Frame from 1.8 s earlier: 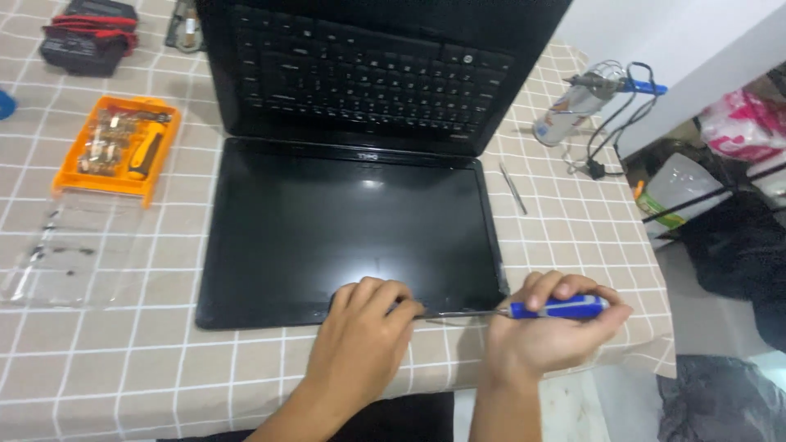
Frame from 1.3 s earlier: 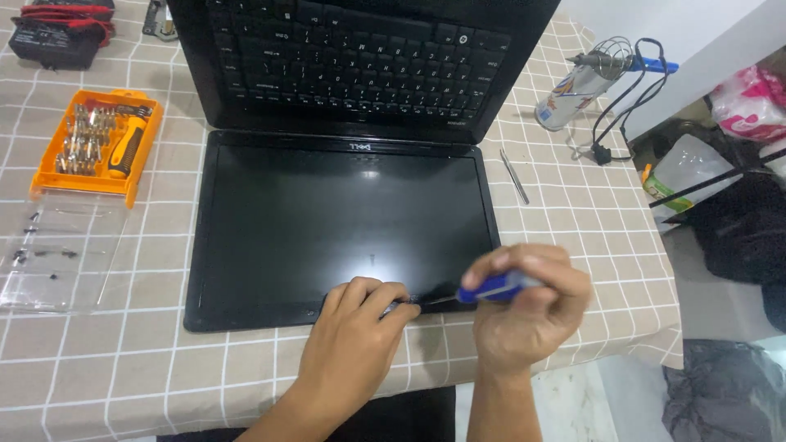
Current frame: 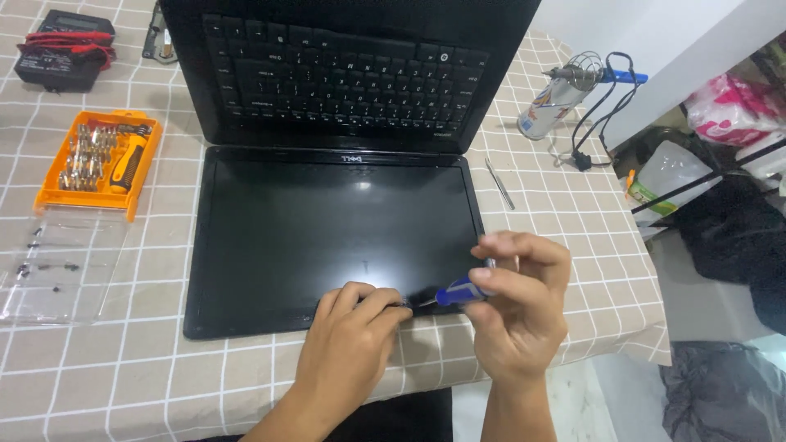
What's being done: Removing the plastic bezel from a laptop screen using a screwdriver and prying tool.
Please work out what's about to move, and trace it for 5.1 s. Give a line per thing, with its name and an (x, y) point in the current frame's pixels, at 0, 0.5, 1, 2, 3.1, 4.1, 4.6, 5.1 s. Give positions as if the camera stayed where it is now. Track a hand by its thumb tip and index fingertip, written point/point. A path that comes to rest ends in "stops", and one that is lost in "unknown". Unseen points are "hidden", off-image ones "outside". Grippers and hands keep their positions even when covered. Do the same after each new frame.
blue and grey screwdriver: (452, 295) (460, 286) (461, 286) (465, 293) (468, 299) (479, 294) (497, 304) (538, 296)
left hand: (386, 325)/(408, 313) (387, 325)/(408, 314) (390, 324)/(408, 315) (390, 325)/(409, 314) (391, 323)/(406, 316) (405, 308)/(411, 307) (402, 300)/(404, 308) (400, 295)/(406, 297)
right hand: (488, 299)/(479, 274) (504, 289)/(496, 255) (494, 279)/(500, 256) (517, 290)/(505, 272) (506, 298)/(522, 281) (520, 290)/(534, 273) (543, 306)/(567, 300) (602, 302)/(627, 299)

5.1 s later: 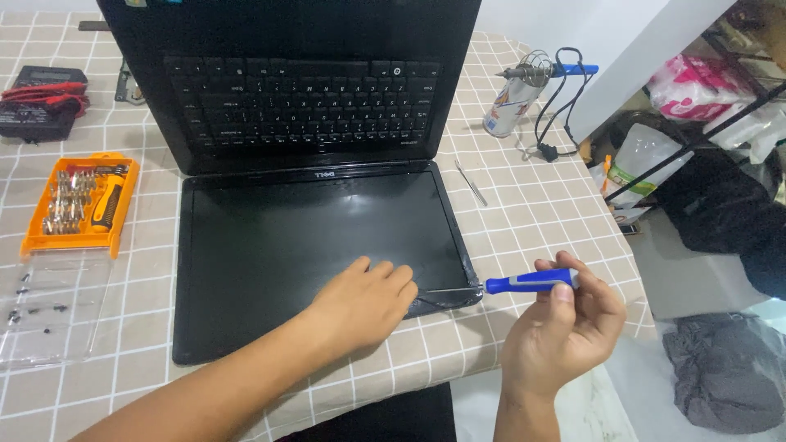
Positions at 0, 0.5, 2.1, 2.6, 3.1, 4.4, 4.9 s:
blue and grey screwdriver: (506, 285) (524, 267) hidden hidden (399, 242) (329, 300) (331, 300)
left hand: (384, 300)/(391, 301) (394, 277)/(375, 297) outside outside outside (275, 351)/(277, 344) (276, 347)/(264, 347)

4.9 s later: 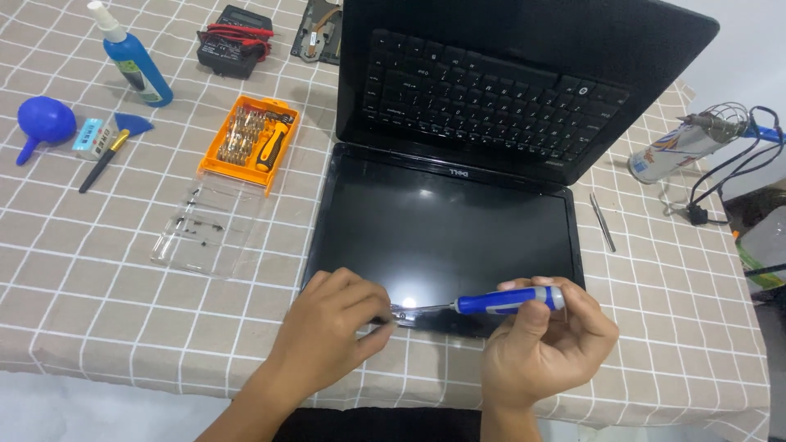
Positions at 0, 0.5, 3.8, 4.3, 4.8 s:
blue and grey screwdriver: (479, 303) (473, 289) (206, 226) (205, 226) (224, 221)
left hand: (392, 325)/(384, 321) (387, 305)/(377, 309) unknown
right hand: (540, 304)/(569, 295) (497, 289)/(552, 262) (231, 249)/(230, 228) (229, 249)/(231, 229) (250, 238)/(267, 214)

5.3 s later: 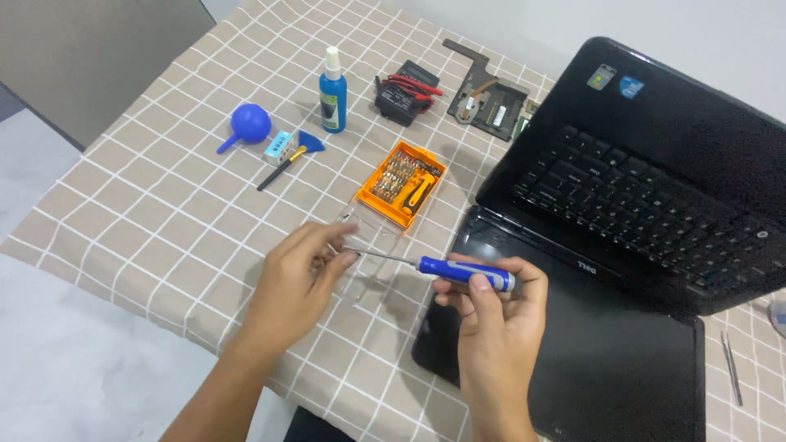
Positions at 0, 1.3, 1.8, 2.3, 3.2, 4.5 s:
orange and black screwdriver handle: (418, 192) (429, 189) (424, 176) (373, 122) (343, 113) (356, 120)
left hand: (353, 256)/(356, 229) (423, 202)/(412, 188) (423, 176)/(407, 175) (367, 124)/(373, 126) (367, 107)/(361, 145) (373, 126)/(368, 151)

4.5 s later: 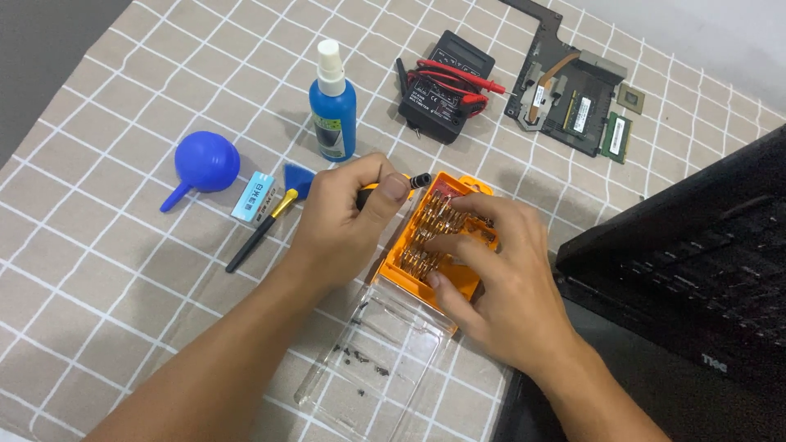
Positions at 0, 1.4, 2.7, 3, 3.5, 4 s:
orange and black screwdriver handle: (381, 189) (385, 196) (414, 224) (415, 221) (421, 220) (441, 238)
small metal screwdriver bit: hidden hidden (483, 238) (485, 233) (485, 224) (498, 228)
left hand: (407, 177)/(397, 205) (414, 185)/(393, 212) (448, 234)/(409, 232) (450, 231)/(420, 225) (443, 231)/(430, 220) (449, 227)/(435, 236)
right hand: (434, 273)/(428, 249) (437, 280)/(442, 270) (496, 252)/(527, 247) (501, 249)/(520, 246) (487, 235)/(522, 203) (453, 248)/(462, 221)

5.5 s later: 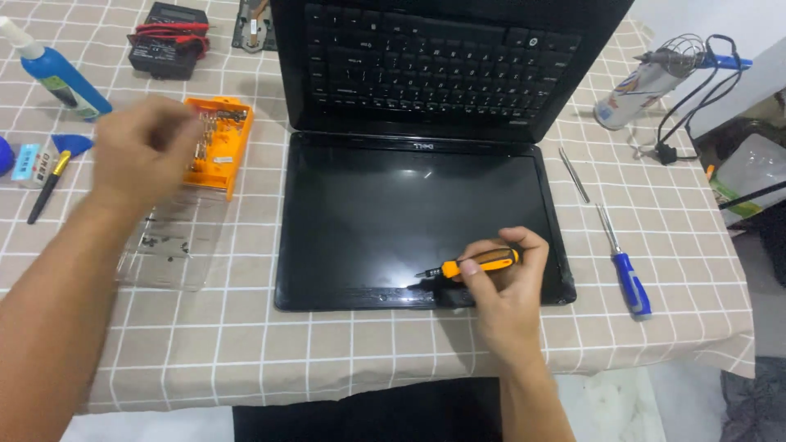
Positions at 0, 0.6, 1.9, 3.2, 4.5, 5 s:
orange and black screwdriver handle: (479, 264) (432, 269) (390, 276) (395, 274) stops
small metal screwdriver bit: (420, 275) (384, 286) hidden hidden hidden hidden
left hand: (201, 123)/(196, 123) (377, 292)/(410, 256) (374, 293)/(408, 265) (376, 298)/(399, 295) (379, 292)/(384, 293) (376, 297)/(396, 294)
right hand: (468, 263)/(502, 238) (419, 280)/(446, 240) (390, 289)/(395, 269) (388, 279)/(396, 267) (403, 272)/(392, 260) (390, 291)/(388, 265)

